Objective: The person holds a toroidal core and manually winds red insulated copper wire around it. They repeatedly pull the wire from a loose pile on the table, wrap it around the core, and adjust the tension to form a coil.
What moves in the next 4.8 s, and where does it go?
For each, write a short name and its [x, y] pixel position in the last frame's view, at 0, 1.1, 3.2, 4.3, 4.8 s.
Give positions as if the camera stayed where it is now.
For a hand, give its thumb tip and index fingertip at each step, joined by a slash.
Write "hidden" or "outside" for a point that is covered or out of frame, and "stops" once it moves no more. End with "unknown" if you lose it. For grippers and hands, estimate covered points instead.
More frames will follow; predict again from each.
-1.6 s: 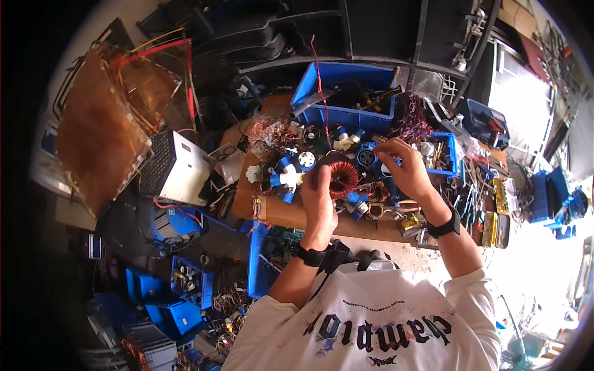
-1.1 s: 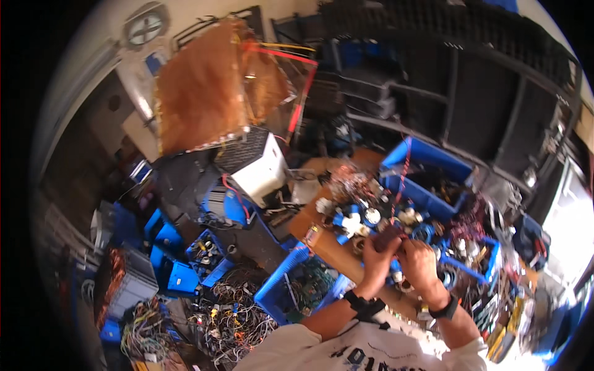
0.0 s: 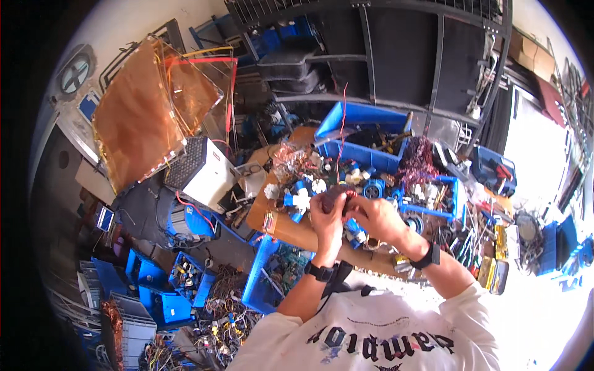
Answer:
copper-wound toroidal core: [338, 198] [338, 201] [318, 167] stops
loose strand of red copper wire: [353, 209] [357, 226] [325, 182] [319, 180] [328, 182]
left hand: [341, 196]/[329, 195] [332, 191]/[333, 186] [316, 160]/[318, 159] [317, 158]/[318, 159] [315, 155]/[320, 160]
right hand: [353, 215]/[355, 210] [363, 232]/[366, 228] [324, 188]/[328, 191] [318, 180]/[326, 183] [329, 185]/[336, 190]

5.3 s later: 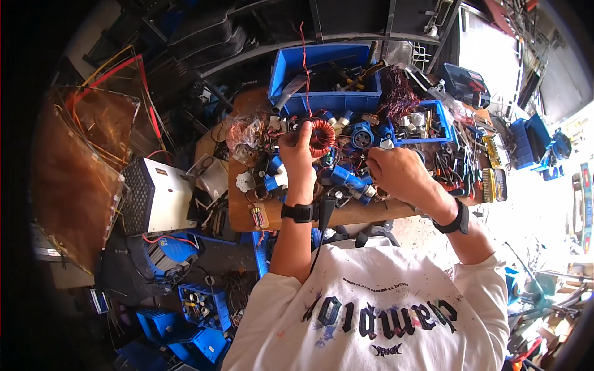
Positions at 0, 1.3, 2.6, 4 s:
copper-wound toroidal core: [317, 137] [328, 146] [284, 165] [258, 183]
loose strand of red copper wire: [364, 161] [380, 124] [391, 88] [382, 110]
left hand: [307, 123]/[316, 128] [312, 132]/[326, 135] [271, 161]/[276, 152] [238, 189]/[245, 173]
right hand: [371, 162]/[377, 164] [393, 132]/[392, 131] [399, 67]/[398, 71] [440, 64]/[432, 71]

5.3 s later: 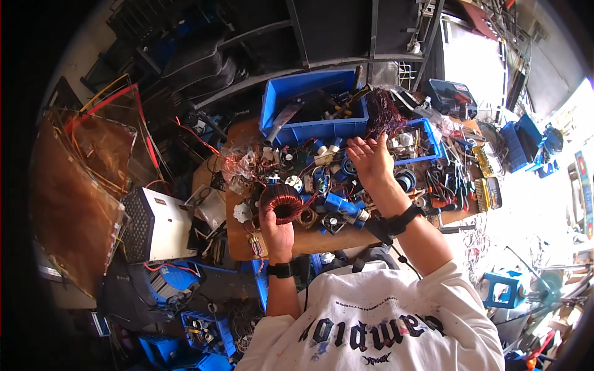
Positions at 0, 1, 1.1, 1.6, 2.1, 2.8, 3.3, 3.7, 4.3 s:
copper-wound toroidal core: [282, 204] [291, 210] [291, 213] [297, 208] [299, 213] [282, 213] [283, 205] [300, 190] [363, 193]
loose strand of red copper wire: [345, 158] [353, 189] [356, 191] [343, 169] [352, 192] [367, 168] [351, 176] [348, 174] [393, 195]
left hand: [269, 212]/[269, 192] [270, 218]/[282, 197] [270, 218]/[282, 197] [281, 213]/[285, 193] [280, 220]/[289, 195] [264, 220]/[275, 198] [265, 207]/[275, 190] [281, 186]/[292, 173] [338, 186]/[354, 174]
right hand: [384, 135]/[367, 138] [384, 126]/[376, 141] [381, 124]/[375, 141] [377, 147]/[360, 155] [377, 142]/[370, 156] [401, 124]/[384, 130] [376, 133]/[368, 147] [354, 161]/[354, 150] [390, 161]/[386, 160]

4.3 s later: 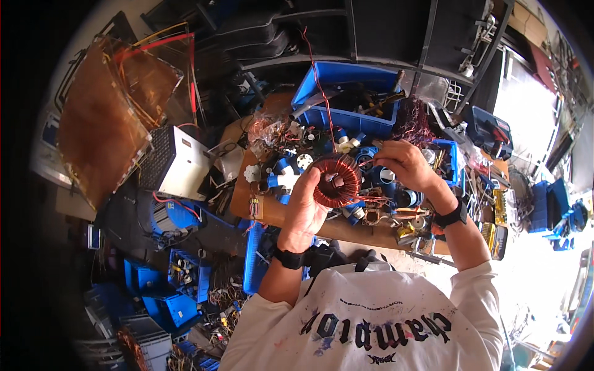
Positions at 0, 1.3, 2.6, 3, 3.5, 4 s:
copper-wound toroidal core: [336, 181] [369, 189] [376, 185] [381, 193] [381, 190] [380, 186]
loose strand of red copper wire: [373, 197] [401, 205] [406, 205] [411, 216] [410, 203] [407, 198]
left hand: [312, 167]/[335, 161] [345, 169]/[368, 166] [347, 164]/[377, 159] [356, 171]/[383, 169] [361, 170]/[383, 166] [358, 165]/[381, 161]
right hand: [381, 163]/[378, 161] [402, 171]/[397, 171] [411, 169]/[410, 163] [404, 181]/[402, 175] [400, 183]/[397, 175] [401, 170]/[395, 153]

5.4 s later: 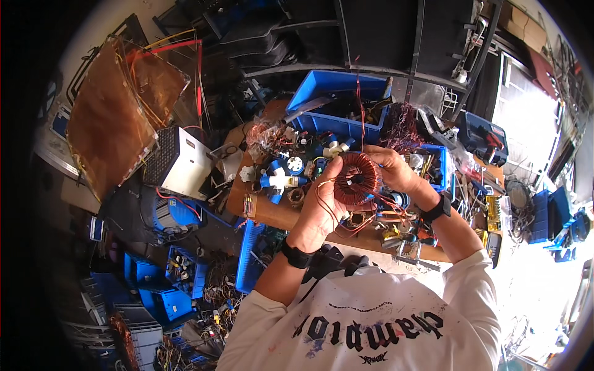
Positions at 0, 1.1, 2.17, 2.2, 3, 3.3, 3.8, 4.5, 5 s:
copper-wound toroidal core: [355, 180] [343, 151] [325, 155] [325, 154] [299, 135] [293, 139] [290, 134] [285, 138] [292, 138]
loose strand of red copper wire: [371, 209] [350, 171] [347, 177] [346, 176] [308, 150] [306, 163] [296, 152] [303, 167] [303, 154]
left hand: [333, 157]/[359, 161] [340, 145]/[337, 144] [316, 144]/[316, 144] [316, 144]/[316, 144] [287, 126]/[294, 128] [285, 128]/[292, 131] [289, 129]/[287, 126] [280, 128]/[281, 130] [293, 132]/[287, 129]
right hand: [365, 167]/[356, 163] [346, 172]/[350, 167] [349, 187]/[355, 188] [348, 185]/[354, 187] [313, 160]/[316, 159] [310, 176]/[311, 179] [294, 149]/[295, 153] [310, 168]/[313, 178] [302, 167]/[310, 165]

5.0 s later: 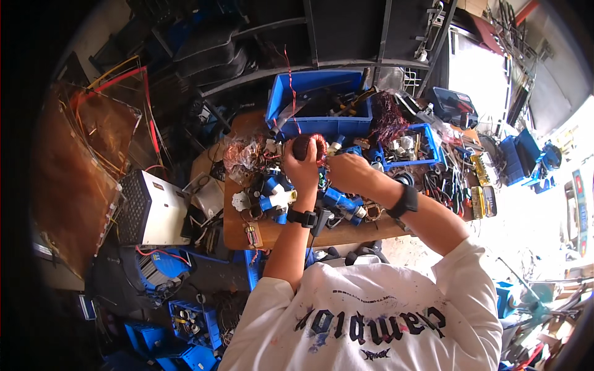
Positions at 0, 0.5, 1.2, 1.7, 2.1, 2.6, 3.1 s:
copper-wound toroidal core: [309, 147] [291, 151] [273, 154] [262, 152] [256, 156] [248, 166] [250, 175]
loose strand of red copper wire: [326, 162] [326, 164] [340, 170] [342, 170] [377, 141] [368, 136] [362, 141]
left hand: [312, 140]/[299, 139] [292, 142]/[281, 141] [256, 148]/[264, 147] [241, 149]/[251, 142] [239, 152]/[245, 143] [226, 170]/[237, 154] [237, 173]/[254, 154]
right hand: [331, 176]/[336, 172] [337, 176]/[340, 175] [428, 139]/[420, 146] [422, 144]/[416, 148] [425, 104]/[420, 113] [479, 121]/[463, 127] [467, 124]/[458, 134]

